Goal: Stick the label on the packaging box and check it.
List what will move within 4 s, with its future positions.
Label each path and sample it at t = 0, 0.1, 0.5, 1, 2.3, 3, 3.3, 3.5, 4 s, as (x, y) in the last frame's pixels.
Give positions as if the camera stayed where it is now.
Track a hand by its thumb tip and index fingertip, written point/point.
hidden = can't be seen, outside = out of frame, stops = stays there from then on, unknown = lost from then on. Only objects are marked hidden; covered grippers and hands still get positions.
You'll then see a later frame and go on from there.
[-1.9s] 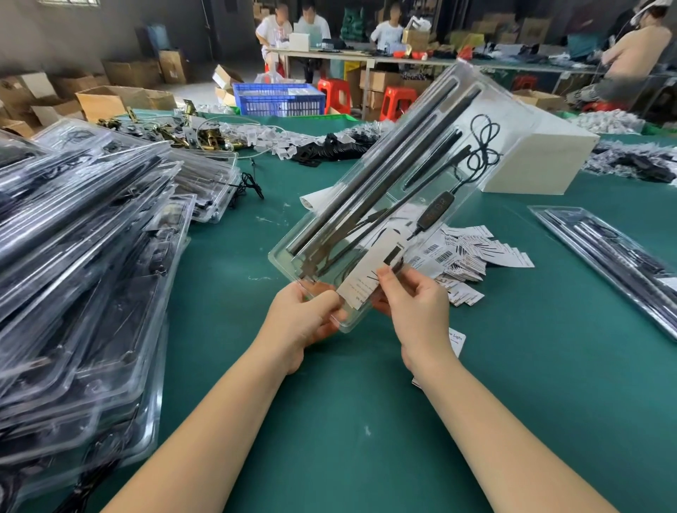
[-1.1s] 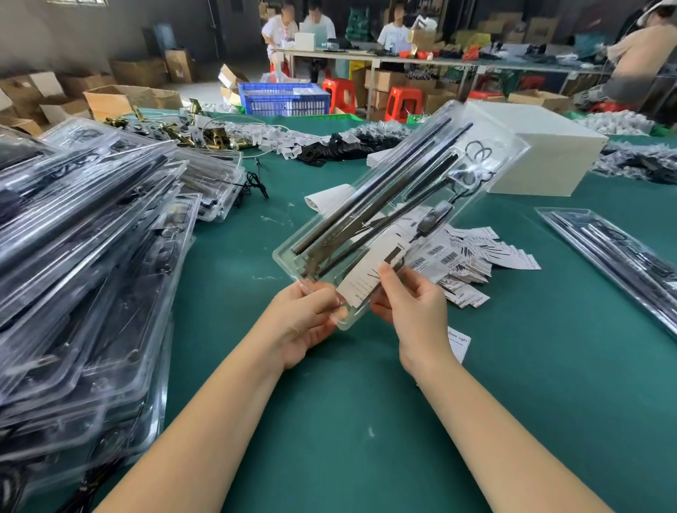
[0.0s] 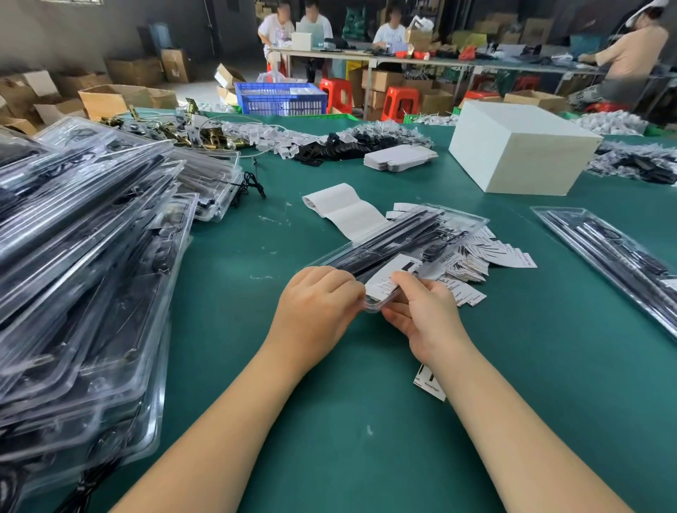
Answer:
clear plastic blister pack with black lamp parts: (400, 250) (400, 250) (398, 248) (391, 252) (383, 258) stops
left hand: (361, 293)/(355, 299) (363, 302)/(355, 304) (363, 312)/(351, 311) (363, 311)/(349, 308) (382, 328)/(368, 326) (385, 331)/(370, 329) (384, 322)/(376, 298) (386, 320)/(383, 286) (388, 321)/(394, 296)
right hand: (391, 274)/(393, 280) (388, 274)/(394, 281) (375, 269)/(379, 310) (370, 284)/(374, 312) (399, 269)/(388, 296) (404, 269)/(400, 302) (401, 271)/(395, 301) (401, 277)/(400, 300) (403, 283)/(410, 301)

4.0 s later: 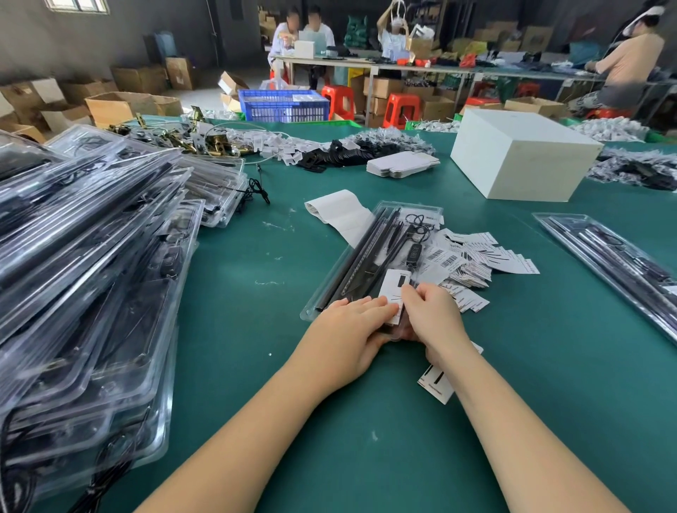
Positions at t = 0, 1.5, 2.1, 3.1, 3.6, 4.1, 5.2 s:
clear plastic blister pack with black lamp parts: (383, 262) (384, 252) (382, 257) (393, 273) (394, 273) (394, 274) (401, 234)
left hand: (392, 327)/(398, 301) (363, 312)/(362, 308) (367, 317)/(364, 319) (409, 348)/(409, 346) (410, 350)/(412, 349) (410, 353)/(414, 351) (318, 316)/(338, 316)
right hand: (406, 288)/(413, 306) (393, 275)/(381, 288) (393, 272)/(388, 292) (434, 257)/(427, 257) (442, 229)/(436, 244) (442, 233)/(438, 242) (505, 169)/(503, 172)

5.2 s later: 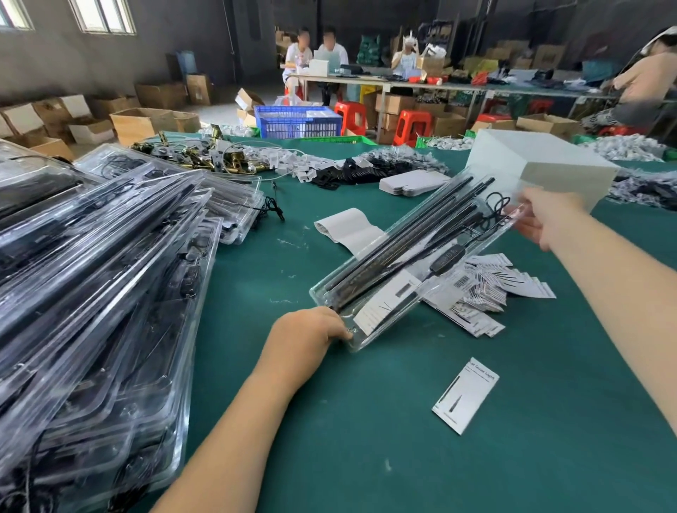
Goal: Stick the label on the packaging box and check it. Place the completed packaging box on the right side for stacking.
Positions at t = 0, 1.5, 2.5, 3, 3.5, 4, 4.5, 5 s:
clear plastic blister pack with black lamp parts: (415, 256) (371, 301) (373, 309) (373, 311) stops
white strip of barcode labels: (351, 230) (351, 230) (379, 245) (423, 247) (412, 260) (390, 248) (373, 246) (341, 250)
small white barcode sticker: hidden hidden hidden hidden (391, 301) (364, 275) stops
left hand: (331, 336)/(351, 338) (367, 328)/(360, 289) (376, 319)/(374, 307) (377, 313)/(371, 311) (378, 278)/(368, 277) (366, 284)/(372, 283) (373, 288)/(380, 277) (372, 291)/(383, 278)
right hand: (519, 194)/(517, 196) (391, 330)/(361, 306) (423, 260)/(433, 265) (434, 216)/(437, 219) (423, 261)/(421, 266) (371, 291)/(384, 285) (380, 287)/(385, 272) (385, 287)/(391, 276)

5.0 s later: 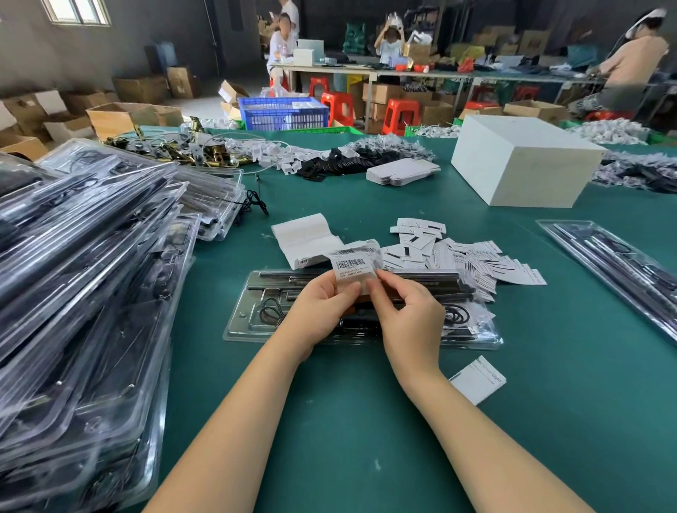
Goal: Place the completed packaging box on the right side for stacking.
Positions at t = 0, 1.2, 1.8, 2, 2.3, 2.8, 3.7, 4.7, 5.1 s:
clear plastic blister pack with black lamp parts: (362, 311) (362, 311) (362, 311) (362, 311) (362, 311) (367, 309) (399, 313) stops
small white barcode sticker: (353, 267) (440, 263) (382, 270) (385, 263) (376, 261) (294, 248) (335, 285) (331, 299) (330, 298)
left hand: (358, 285)/(370, 271) (345, 277)/(301, 243) (376, 279)/(379, 281) (372, 277)/(380, 276) (367, 275)/(367, 270) (280, 249)/(285, 250) (317, 284)/(322, 285) (320, 289)/(320, 289) (319, 291)/(318, 295)
right hand: (372, 280)/(378, 269) (449, 260)/(441, 263) (392, 273)/(389, 270) (387, 275)/(384, 272) (370, 284)/(374, 267) (335, 341)/(330, 319) (361, 284)/(362, 290) (346, 295)/(348, 301) (349, 291)/(350, 298)

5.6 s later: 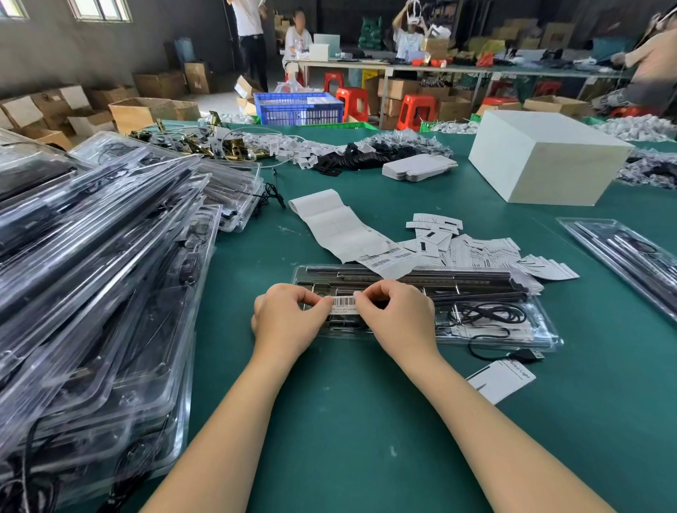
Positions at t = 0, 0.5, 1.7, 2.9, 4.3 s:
left hand: (328, 294)/(324, 310) (329, 299)/(322, 310) (312, 301)/(334, 300) (403, 348)/(388, 321) (398, 349)/(389, 314)
right hand: (357, 288)/(361, 304) (352, 295)/(360, 304) (445, 356)/(432, 307) (525, 312)/(533, 319) (536, 305)/(539, 318)

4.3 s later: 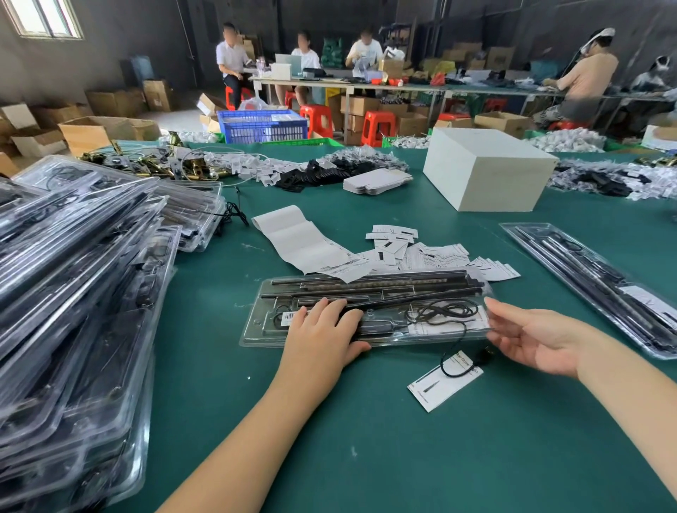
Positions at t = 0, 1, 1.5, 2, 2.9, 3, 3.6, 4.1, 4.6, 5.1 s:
clear plastic blister pack with black lamp parts: (368, 309) (370, 310) (371, 314) (370, 308) (344, 248) (337, 263) (324, 304) (329, 318) stops
small white barcode sticker: (288, 318) (288, 318) (288, 318) (288, 318) (238, 304) (232, 302) (257, 316) (260, 335) stops
left hand: (360, 356)/(349, 322) (359, 358)/(349, 323) (360, 361)/(352, 327) (361, 352)/(349, 320) (306, 280)/(318, 248) (304, 290)/(321, 256) (314, 325)/(342, 298) (374, 346)/(350, 314) (397, 321)/(379, 304) (395, 320)/(376, 311)
right hand: (479, 304)/(483, 315) (479, 317)/(478, 315) (485, 337)/(484, 335) (479, 317)/(477, 314) (370, 307)/(364, 296) (387, 307)/(379, 307) (460, 298)/(449, 310) (453, 329)/(443, 329) (447, 320)/(446, 314) (429, 332)/(418, 324)

